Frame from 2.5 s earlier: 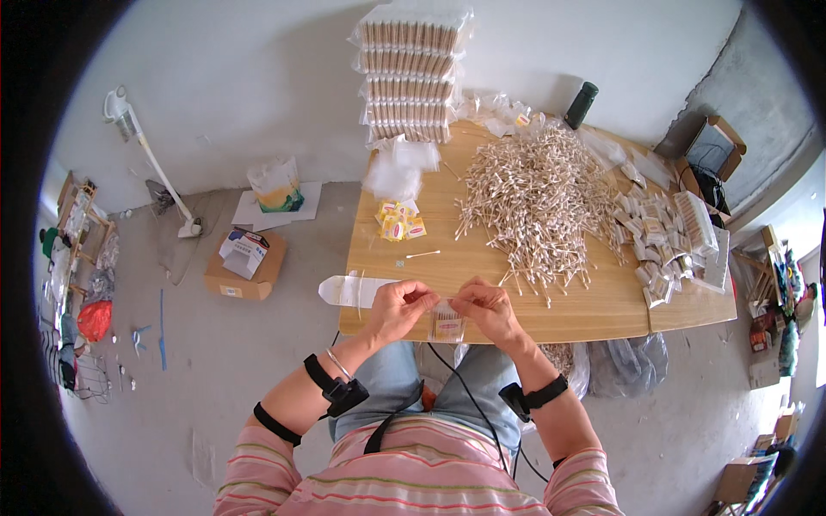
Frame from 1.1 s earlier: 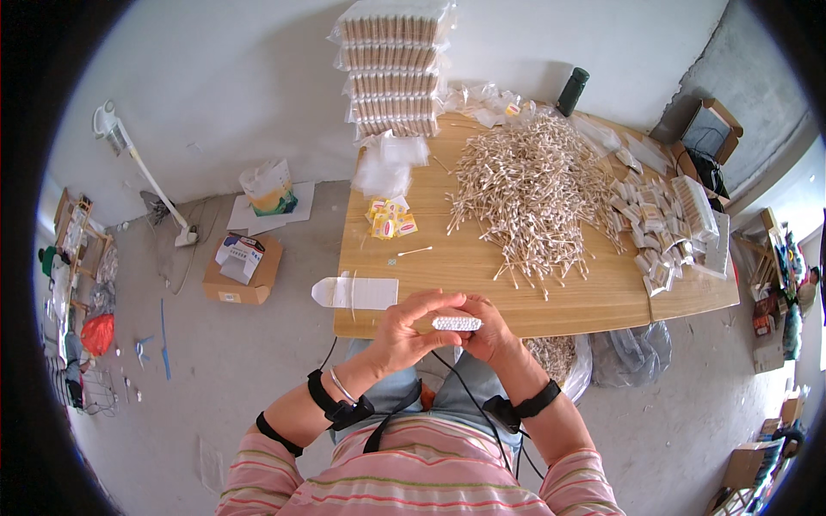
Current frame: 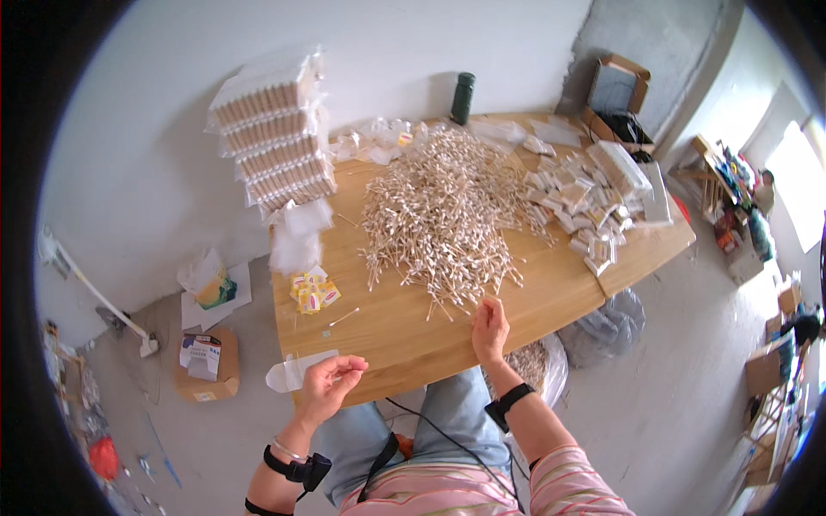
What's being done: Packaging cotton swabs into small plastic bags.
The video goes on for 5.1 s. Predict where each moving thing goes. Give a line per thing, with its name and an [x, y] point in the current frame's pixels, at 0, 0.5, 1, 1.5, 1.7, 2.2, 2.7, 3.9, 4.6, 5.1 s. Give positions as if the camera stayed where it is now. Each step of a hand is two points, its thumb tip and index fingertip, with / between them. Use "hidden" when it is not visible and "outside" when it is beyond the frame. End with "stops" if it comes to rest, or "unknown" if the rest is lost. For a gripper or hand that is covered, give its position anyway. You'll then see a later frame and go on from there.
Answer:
empty clear plastic bag: hidden hidden hidden hidden hidden hidden hidden [236, 351] [224, 379] [228, 376]
left hand: [359, 370]/[363, 362] [370, 410]/[377, 399] [351, 416]/[348, 402] [308, 417]/[297, 402] [301, 414]/[286, 399] [303, 348]/[293, 326] [337, 350]/[321, 329] [286, 353]/[292, 358] [265, 367]/[280, 371] [268, 372]/[278, 374]
right hand: [482, 307]/[482, 304] [479, 304]/[481, 301] [476, 303]/[479, 300] [480, 305]/[483, 302] [480, 303]/[482, 301] [473, 293]/[475, 286] [340, 236]/[331, 213] [288, 339]/[293, 345] [279, 366]/[271, 356] [272, 358]/[269, 355]

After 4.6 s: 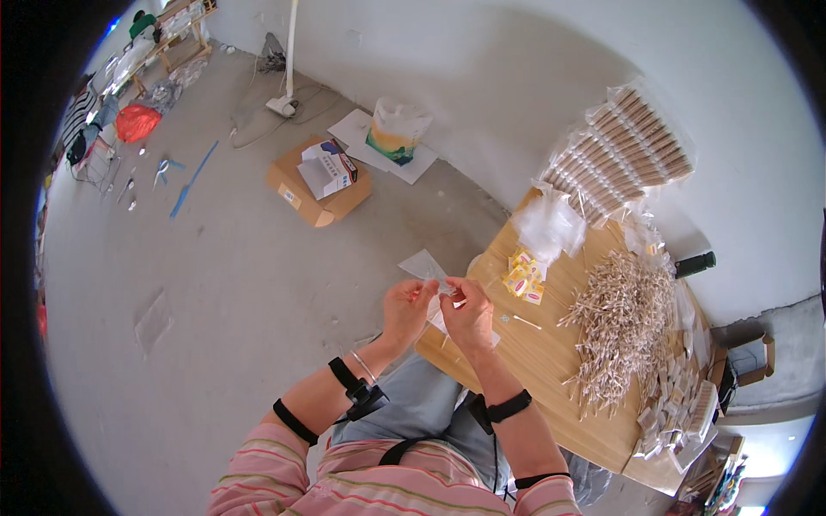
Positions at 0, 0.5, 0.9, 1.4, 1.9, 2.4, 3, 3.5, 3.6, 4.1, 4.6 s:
empty clear plastic bag: [425, 271] [409, 260] [403, 266] [414, 276] [410, 286] [414, 289] [416, 292] [430, 299] stops
single cotton swab: [527, 322] [527, 322] [527, 322] [527, 322] [527, 322] [527, 322] [527, 322] [527, 322] [524, 321] [540, 356] hidden
bunch of cotton swabs: hidden hidden hidden hidden hidden hidden hidden hidden hidden [564, 302] [542, 332]
left hand: [432, 282]/[435, 295] [415, 277]/[417, 286] [410, 285]/[410, 292] [427, 305]/[419, 298] [419, 309]/[410, 302] [423, 314]/[408, 303] [424, 311]/[409, 302] [398, 303]/[366, 282] [425, 302]/[412, 275] [557, 316]/[570, 287] [522, 339]/[530, 329]
right hand: [444, 295]/[447, 281] [435, 275]/[433, 268] [431, 284]/[430, 277] [441, 288]/[442, 288] [440, 290]/[441, 291] [437, 291]/[437, 293] [441, 289]/[441, 291] [473, 298]/[480, 289] [503, 319]/[512, 313] [521, 358]/[528, 352] [537, 357]/[542, 355]

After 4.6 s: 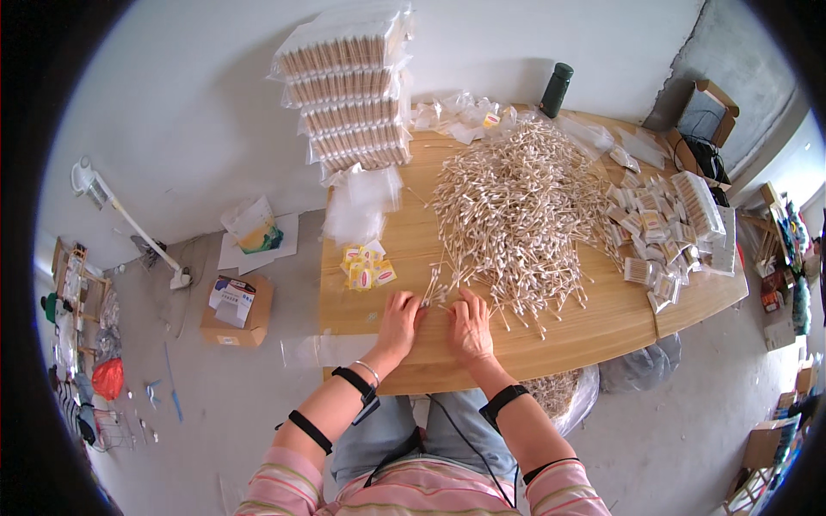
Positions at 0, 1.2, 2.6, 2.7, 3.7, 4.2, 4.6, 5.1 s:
bunch of cotton swabs: [436, 290] [408, 330] [416, 330] [415, 330] [417, 324] [397, 336] stops
left hand: [423, 310]/[422, 297] [405, 341]/[398, 333] [416, 343]/[412, 332] [415, 343]/[411, 332] [432, 332]/[408, 294] [384, 331]/[365, 308] [369, 330]/[361, 311] [370, 329]/[364, 310]
right hand: [452, 314]/[455, 308] [421, 306]/[420, 296] [436, 307]/[435, 303] [430, 312]/[428, 308] [443, 318]/[444, 301] [414, 350]/[419, 309] [391, 364]/[396, 321] [395, 364]/[396, 318]

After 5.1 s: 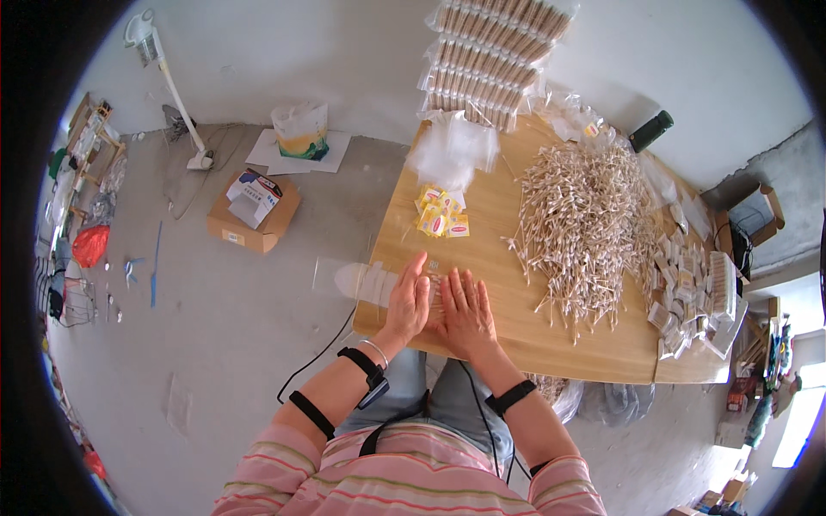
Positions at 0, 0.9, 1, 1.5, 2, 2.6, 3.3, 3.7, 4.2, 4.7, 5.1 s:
left hand: [423, 277]/[421, 256] [435, 272]/[431, 247] [431, 271]/[429, 247] [418, 264]/[424, 242] [423, 267]/[425, 243] [410, 267]/[417, 245] unknown
right hand: [427, 320]/[446, 276] [467, 283]/[486, 258] [474, 280]/[493, 256] [457, 280]/[466, 253] [463, 279]/[471, 255] [422, 315]/[444, 273] [448, 285]/[469, 254] [476, 302]/[487, 276] [467, 335]/[470, 328] [449, 318]/[450, 316] [450, 317]/[453, 315]

